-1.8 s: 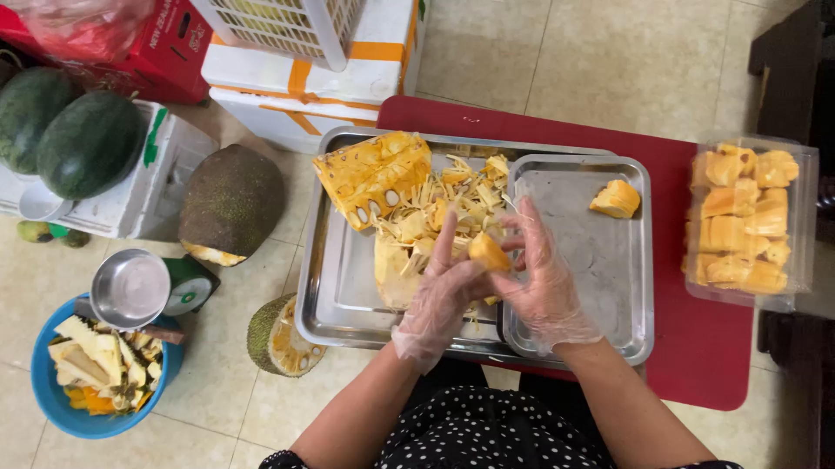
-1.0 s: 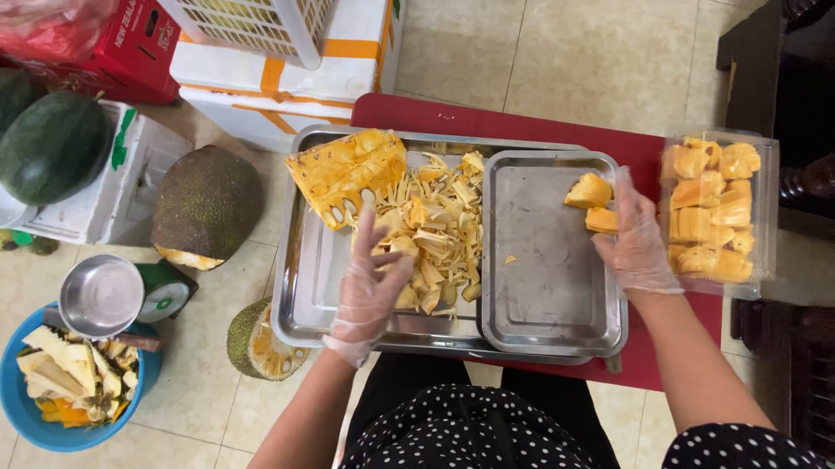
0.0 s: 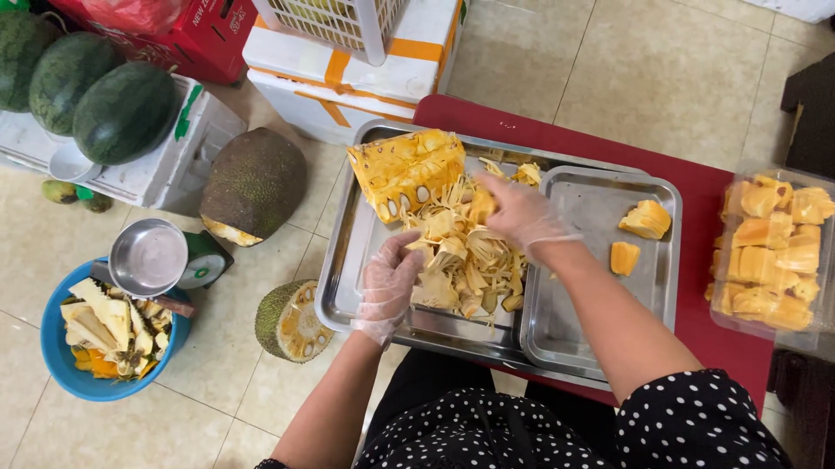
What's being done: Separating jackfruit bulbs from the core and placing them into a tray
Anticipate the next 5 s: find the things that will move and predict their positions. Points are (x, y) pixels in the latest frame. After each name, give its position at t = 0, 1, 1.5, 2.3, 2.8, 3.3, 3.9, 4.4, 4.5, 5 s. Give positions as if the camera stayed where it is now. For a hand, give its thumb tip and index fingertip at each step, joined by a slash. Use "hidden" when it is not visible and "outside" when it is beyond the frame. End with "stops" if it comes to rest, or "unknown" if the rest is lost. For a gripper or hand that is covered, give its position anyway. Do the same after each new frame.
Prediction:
large jackfruit bulb cluster: (481, 205) (488, 243) (486, 234) (475, 234) (469, 233) (465, 237) (471, 241) (472, 253) stops
left hand: (419, 252)/(416, 234) (478, 219)/(485, 205) (469, 217)/(470, 211) (466, 230)/(451, 211) (452, 224)/(441, 213) (444, 215)/(450, 211) (459, 218)/(454, 220) (478, 225)/(466, 227) (488, 218)/(468, 221) (451, 220)/(476, 250)
right hand: (493, 220)/(470, 175) (529, 231)/(550, 153) (501, 234)/(511, 214) (508, 239)/(509, 210) (510, 237)/(509, 231) (482, 245)/(480, 235) (484, 253)/(486, 248) (501, 233)/(506, 240) (500, 229)/(503, 236) (485, 251)/(486, 249)

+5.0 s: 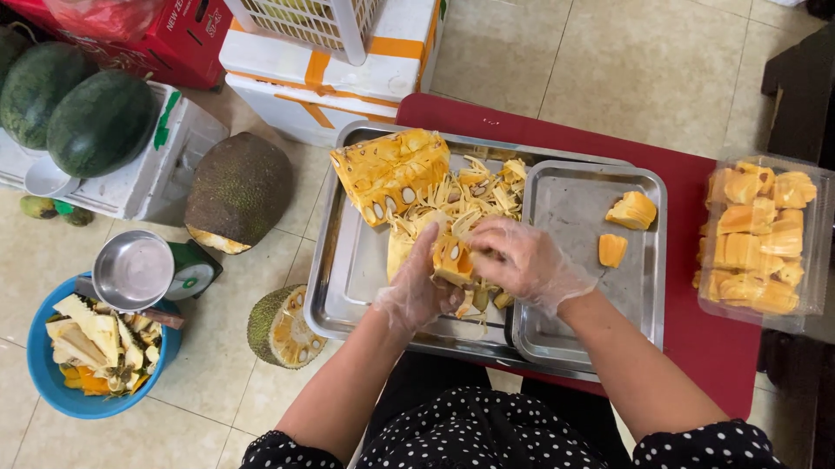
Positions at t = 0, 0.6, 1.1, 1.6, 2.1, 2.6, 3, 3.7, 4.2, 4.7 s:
large jackfruit bulb cluster: (454, 257) (457, 283) (454, 259) (453, 257) (458, 257) (460, 261) (457, 259) (461, 259) (465, 260) (470, 260)
left hand: (435, 222)/(462, 251) (456, 257)/(468, 263) (443, 232)/(456, 249) (446, 228)/(460, 237) (450, 235)/(461, 230) (449, 240)/(457, 233) (449, 236)/(456, 228) (454, 234)/(459, 226) (456, 239)/(460, 233) (460, 239)/(467, 238)
right hand: (471, 253)/(472, 250) (501, 217)/(505, 219) (472, 252)/(470, 243) (459, 268)/(468, 239) (450, 269)/(468, 237) (461, 277)/(469, 249) (455, 275)/(466, 241) (463, 269)/(467, 237) (469, 260)/(461, 238) (484, 247)/(463, 226)

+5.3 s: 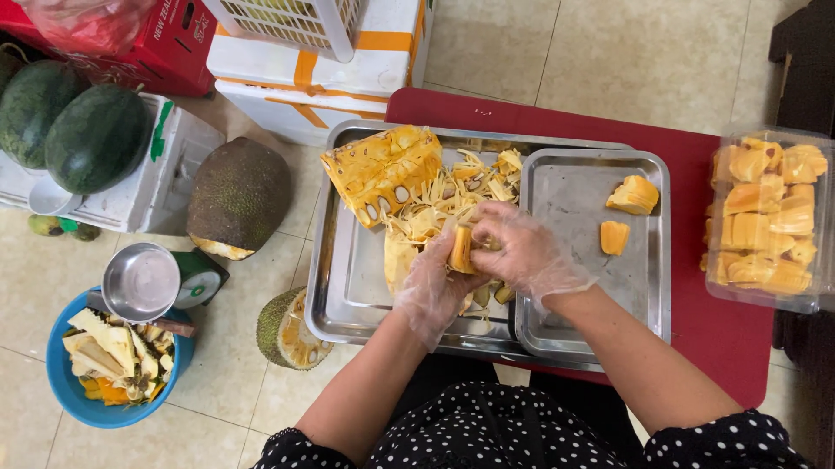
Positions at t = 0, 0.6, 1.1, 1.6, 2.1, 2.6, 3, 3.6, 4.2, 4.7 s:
large jackfruit bulb cluster: (463, 250) (464, 251) (469, 253) (470, 253) (471, 256) (452, 270) (454, 254) (459, 245) stops
left hand: (454, 229)/(462, 228) (452, 229)/(457, 222) (454, 234)/(475, 238) (460, 235)/(471, 236) (459, 237)/(473, 239) (447, 239)/(464, 251) (441, 226)/(465, 229) (445, 222)/(455, 213) stops
right hand: (465, 251)/(476, 246) (468, 246)/(475, 237) (483, 235)/(487, 245) (469, 241)/(482, 236) (480, 231)/(485, 246) (515, 208)/(511, 207) (473, 240)/(474, 247) (454, 260)/(475, 250) (454, 261)/(475, 251) (457, 245)/(472, 247)

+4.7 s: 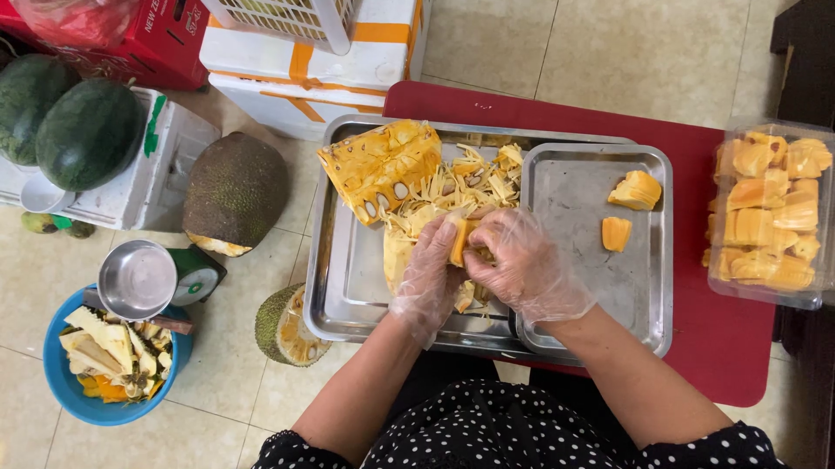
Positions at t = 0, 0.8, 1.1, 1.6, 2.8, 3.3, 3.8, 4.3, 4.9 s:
large jackfruit bulb cluster: (461, 241) (457, 241) (457, 256) (433, 240) (461, 249) (463, 253) (464, 258) (466, 259) (472, 262)
left hand: (454, 215)/(462, 210) (453, 223)/(450, 209) (446, 229)/(451, 224) (410, 227)/(436, 209) (446, 240)/(454, 206) (449, 242)/(454, 206) (460, 254)/(459, 207) (448, 251)/(455, 216) (466, 260)/(470, 220)
right hand: (459, 245)/(474, 246) (465, 241)/(483, 248) (495, 210)/(505, 223) (468, 239)/(483, 253) (473, 271)/(485, 260) (480, 274)/(485, 262) (484, 279)/(491, 272) stops

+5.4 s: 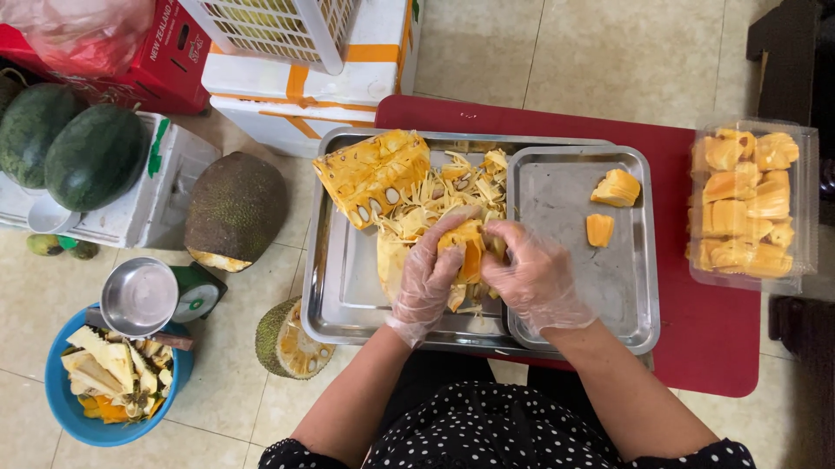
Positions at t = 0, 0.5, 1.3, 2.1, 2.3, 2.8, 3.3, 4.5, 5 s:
large jackfruit bulb cluster: (463, 250) (475, 259) (439, 223) (459, 244) (462, 245) (465, 240) (456, 236) (448, 235) (459, 251)
left hand: (465, 246)/(468, 211) (473, 247)/(479, 214) (418, 222)/(426, 186) (451, 258)/(466, 208) (455, 258)/(471, 210) (456, 260)/(467, 209) (442, 248)/(442, 206) (466, 243)/(446, 196) (485, 277)/(471, 232)
right hand: (484, 248)/(486, 235) (499, 231)/(490, 230) (474, 265)/(479, 258) (471, 244)/(480, 245) (473, 244)/(482, 246) (476, 234)/(489, 250) (490, 232)/(500, 247) (477, 225)/(478, 220) (479, 239)/(486, 249)

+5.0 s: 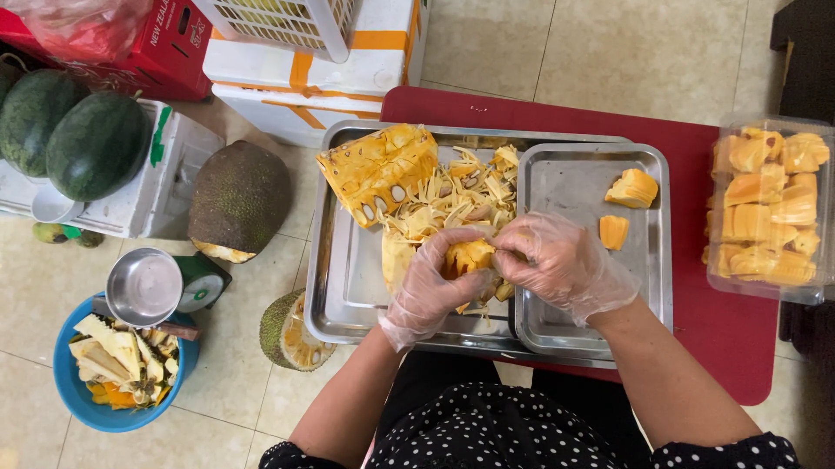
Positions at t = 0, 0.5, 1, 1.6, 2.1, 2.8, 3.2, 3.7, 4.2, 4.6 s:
large jackfruit bulb cluster: (468, 258) (469, 262) (440, 246) (438, 245) (449, 245) (461, 253) (456, 255) (476, 243) (465, 251) (447, 234)
left hand: (494, 286)/(481, 237) (498, 287)/(489, 241) (428, 242)/(435, 213) (424, 241)/(428, 213) (436, 251)/(437, 214) (448, 263)/(446, 228) (448, 251)/(466, 217) (458, 230)/(478, 213) (464, 263)/(471, 208) (445, 249)/(444, 198)
right hand: (490, 247)/(496, 257) (497, 246)/(496, 252) (494, 245)/(489, 244) (466, 250)/(471, 234) (465, 266)/(471, 239) (490, 256)/(480, 243) (498, 259)/(482, 246) (509, 250)/(496, 239) (527, 225)/(531, 216) (492, 239)/(492, 231)

